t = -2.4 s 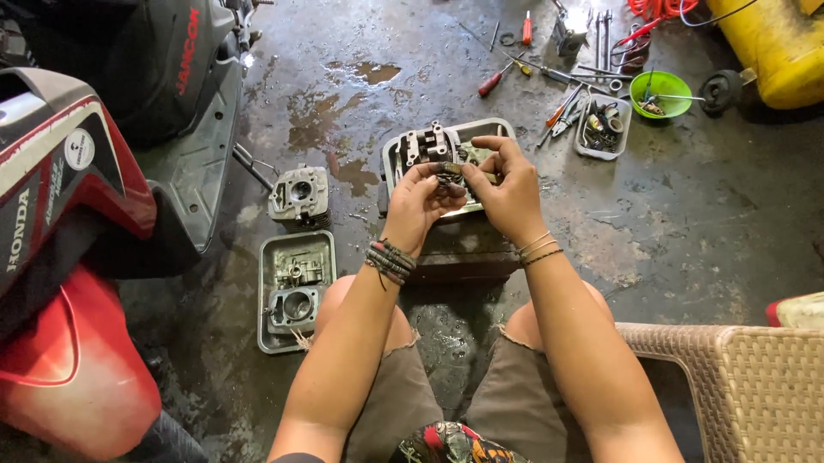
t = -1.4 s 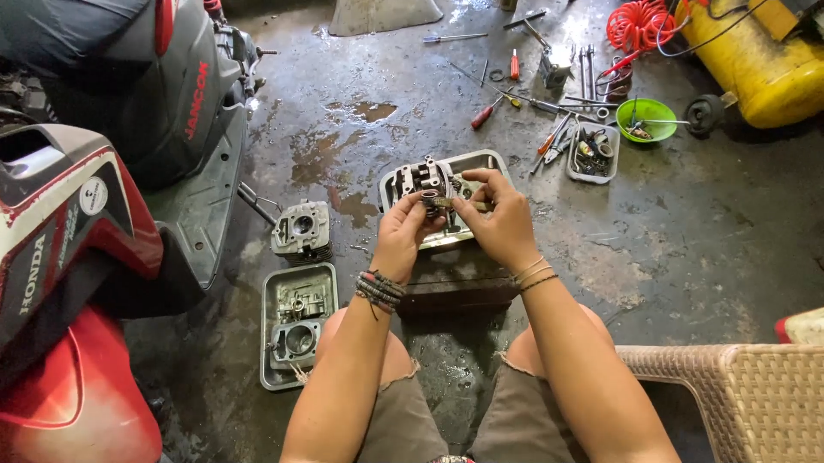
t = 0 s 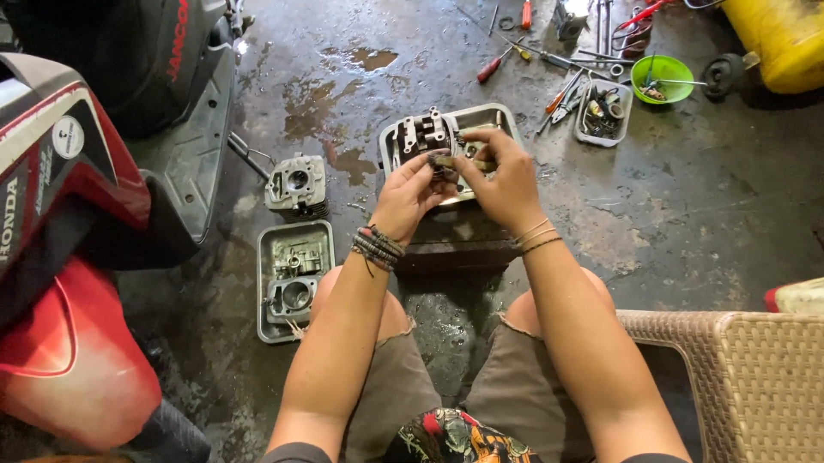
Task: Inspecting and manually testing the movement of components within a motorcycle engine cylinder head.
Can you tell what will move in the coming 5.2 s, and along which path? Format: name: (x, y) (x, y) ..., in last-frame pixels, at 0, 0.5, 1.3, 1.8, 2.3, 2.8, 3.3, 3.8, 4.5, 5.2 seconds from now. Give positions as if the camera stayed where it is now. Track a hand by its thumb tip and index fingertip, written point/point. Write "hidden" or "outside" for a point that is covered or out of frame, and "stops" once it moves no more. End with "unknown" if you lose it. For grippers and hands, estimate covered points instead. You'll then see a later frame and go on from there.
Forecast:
small dark-bristled cleaning brush: (462, 163) (461, 164) (472, 164) (467, 163) (462, 147) (454, 151) (464, 152) (464, 146) (458, 164) (471, 162)
left hand: (430, 165)/(445, 149) (432, 173)/(449, 156) (427, 173)/(446, 148) (439, 183)/(453, 154) (440, 173)/(442, 145) (429, 172)/(445, 146) (432, 175)/(451, 147) (436, 170)/(446, 145) (441, 177)/(431, 154) (453, 183)/(442, 162)
right hand: (456, 159)/(465, 137) (456, 160)/(462, 137) (466, 162)/(475, 140) (447, 171)/(455, 175) (457, 150)/(459, 164) (458, 152)/(452, 139) (458, 152)/(457, 138) (456, 155)/(466, 138) (451, 161)/(463, 148) (452, 164)/(461, 171)

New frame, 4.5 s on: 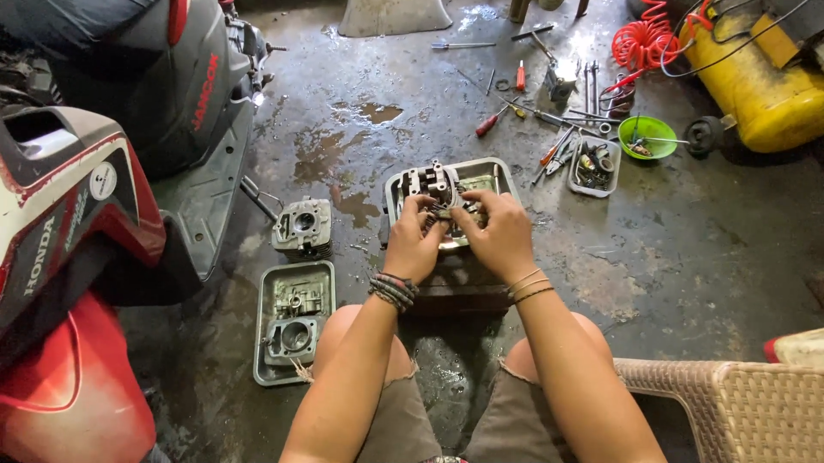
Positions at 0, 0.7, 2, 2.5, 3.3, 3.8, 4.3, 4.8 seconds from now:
left hand: (444, 225)/(434, 203) (454, 231)/(445, 211) (424, 205)/(412, 203) (424, 211)/(409, 204) (446, 219)/(445, 218) (444, 215)/(442, 218) (442, 211)/(448, 221) (437, 210)/(443, 215)
right hand: (453, 211)/(464, 199) (454, 213)/(462, 220) (463, 203)/(472, 193) (463, 202)/(472, 191) (457, 203)/(455, 198) stops

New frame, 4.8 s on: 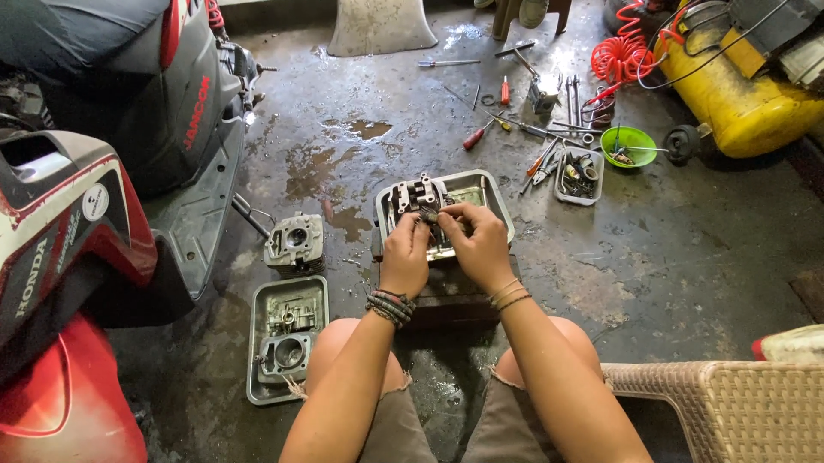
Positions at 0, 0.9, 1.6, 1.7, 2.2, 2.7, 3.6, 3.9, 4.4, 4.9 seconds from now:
dark coiled valve spring: (426, 216) (433, 220) (424, 214) (416, 216) (423, 221) (429, 221) (439, 232) (435, 227) (428, 221) (441, 230)
left hand: (424, 222)/(430, 227) (430, 221)/(440, 230) (413, 219)/(426, 230) (402, 217)/(419, 227) (419, 225)/(426, 235) (423, 223)/(436, 233) (443, 232)/(451, 240) (430, 223)/(444, 232) (417, 217)/(434, 227) (444, 232)/(451, 237)
right hand: (438, 216)/(441, 212) (446, 213)/(453, 211) (442, 219)/(452, 214) (449, 215)/(459, 212) (444, 211)/(454, 208) (442, 213)/(448, 209) (448, 209)/(444, 222) (448, 207)/(446, 217) (453, 204)/(446, 209) (446, 217)/(455, 230)

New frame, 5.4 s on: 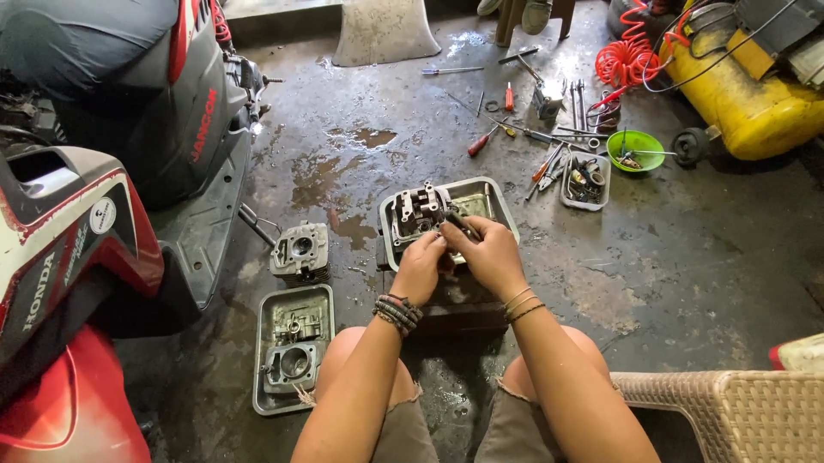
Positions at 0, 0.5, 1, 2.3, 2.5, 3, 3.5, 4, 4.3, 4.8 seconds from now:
dark coiled valve spring: (442, 238) (413, 239) (440, 241) (415, 229) (425, 228) (434, 232) (433, 233) (436, 243) stops
left hand: (447, 240)/(451, 254) (403, 224)/(420, 240) (443, 245)/(458, 248) (405, 222)/(423, 231) (422, 239)/(421, 230) (433, 241)/(430, 228) (429, 240)/(426, 228) (439, 251)/(438, 233) (436, 251)/(436, 234) (434, 239)/(437, 229)
right hand: (437, 226)/(449, 234) (453, 217)/(454, 222) (442, 228)/(451, 245) (447, 222)/(455, 222) (469, 218)/(465, 236) (446, 234)/(454, 246) (462, 227)/(449, 236) (453, 232)/(449, 235) (454, 229)/(459, 236) (444, 253)/(447, 238)

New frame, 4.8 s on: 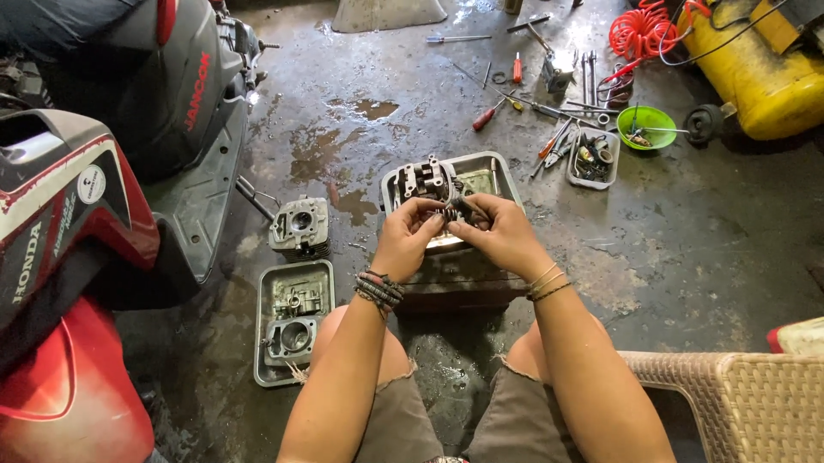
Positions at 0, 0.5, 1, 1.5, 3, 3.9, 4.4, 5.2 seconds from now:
small dark-bristled cleaning brush: (469, 211) (473, 202) (474, 212) (462, 211) (456, 204) (460, 213) (452, 214) (466, 198)
left hand: (439, 214)/(442, 204) (447, 228)/(451, 206) (450, 228)/(451, 208) (438, 221)/(439, 207) (438, 220)/(439, 200) (428, 220)/(430, 196) (427, 208)/(432, 202) (425, 208)/(435, 196)
right hand: (450, 229)/(453, 214) (479, 199)/(475, 210) (457, 225)/(465, 224) (469, 206)/(463, 223) (452, 205)/(449, 194) (444, 223)/(450, 219) (438, 223)/(448, 209) (468, 193)/(468, 186)

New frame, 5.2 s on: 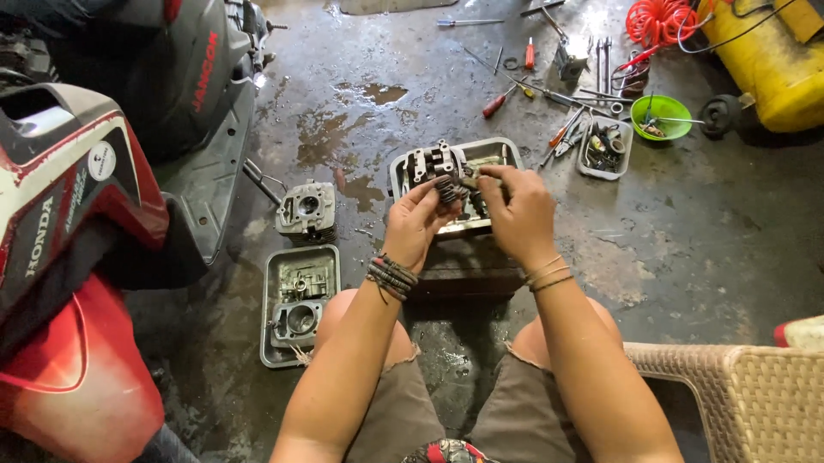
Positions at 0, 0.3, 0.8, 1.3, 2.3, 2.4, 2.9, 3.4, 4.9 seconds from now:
dark coiled valve spring: (447, 190) (450, 196) (438, 188) (450, 206) (449, 203) (450, 206) (449, 202) (431, 183) (443, 209)
left hand: (436, 191)/(445, 180) (446, 203)/(450, 184) (426, 196)/(440, 176) (446, 209)/(458, 188) (437, 200)/(457, 180) (444, 203)/(460, 183) (462, 206)/(458, 195) (418, 189)/(426, 186) (440, 209)/(439, 225)
right hand: (480, 177)/(480, 170) (462, 186)/(471, 172) (474, 183)/(486, 169) (458, 193)/(464, 176) (454, 192)/(461, 189) (449, 199)/(462, 202) (459, 189)/(472, 202) (486, 176)/(483, 191) (469, 189)/(482, 192)

